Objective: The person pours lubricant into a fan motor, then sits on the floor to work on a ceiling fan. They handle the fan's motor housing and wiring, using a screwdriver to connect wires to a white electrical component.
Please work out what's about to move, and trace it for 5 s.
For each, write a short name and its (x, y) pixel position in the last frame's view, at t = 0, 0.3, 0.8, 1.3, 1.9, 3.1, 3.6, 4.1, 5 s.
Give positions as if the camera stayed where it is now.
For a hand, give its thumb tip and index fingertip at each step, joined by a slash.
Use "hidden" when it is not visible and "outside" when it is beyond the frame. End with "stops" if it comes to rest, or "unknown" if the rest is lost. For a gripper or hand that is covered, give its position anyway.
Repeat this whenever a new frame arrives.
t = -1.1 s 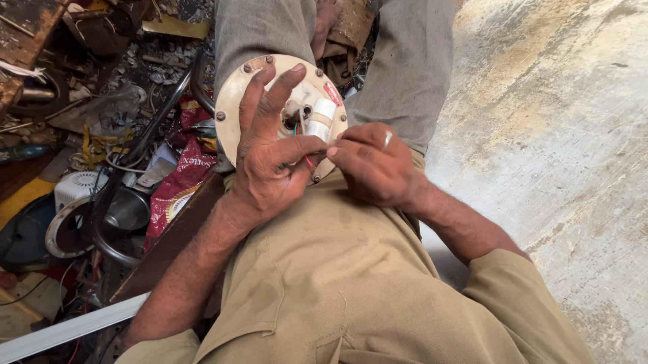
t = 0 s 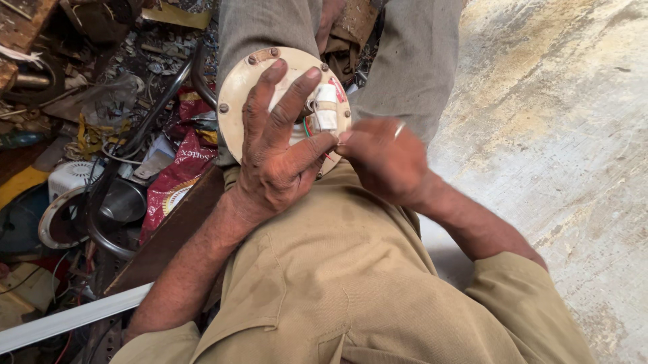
left hand: (336, 143)/(335, 137) (330, 147)/(333, 140) (329, 151)/(329, 140) (319, 159)/(315, 144) (315, 165)/(306, 152) (343, 130)/(342, 111) (326, 119)/(308, 98) (338, 161)/(353, 143) (331, 157)/(337, 140)
right hand: (343, 147)/(345, 139) (346, 140)/(342, 129) (353, 137)/(350, 129) (332, 147)/(333, 133) (327, 154)/(336, 138) (356, 135)/(368, 117) (359, 126)/(372, 115) (355, 117)/(363, 97) (353, 111)/(356, 94)

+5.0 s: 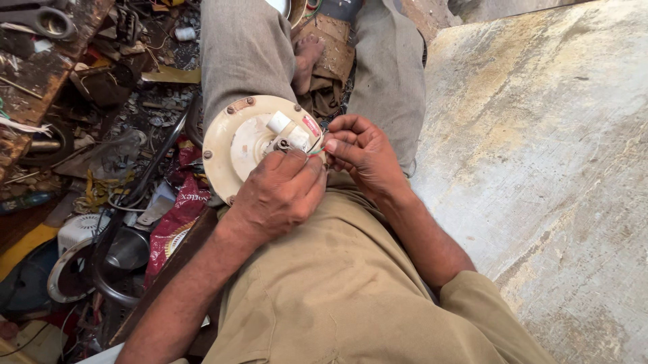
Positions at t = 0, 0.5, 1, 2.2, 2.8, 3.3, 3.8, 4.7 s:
round cream ceiling fan motor with capacitor and wires: (263, 153) (265, 155) (265, 155) (266, 154) (266, 154) (265, 154) (264, 150) (278, 144)
left hand: (313, 189)/(317, 172) (311, 167)/(314, 147) (318, 163)/(314, 162) (324, 166)/(321, 166) (325, 164)/(323, 161) (321, 161)/(319, 160) (319, 162)/(326, 144) unknown
right hand: (333, 144)/(334, 128) (329, 169)/(341, 167) (331, 161)/(338, 148) (338, 153)/(339, 143) (339, 157)/(337, 146) (335, 160)/(334, 144) (339, 160)/(337, 151) (336, 147)/(335, 118)

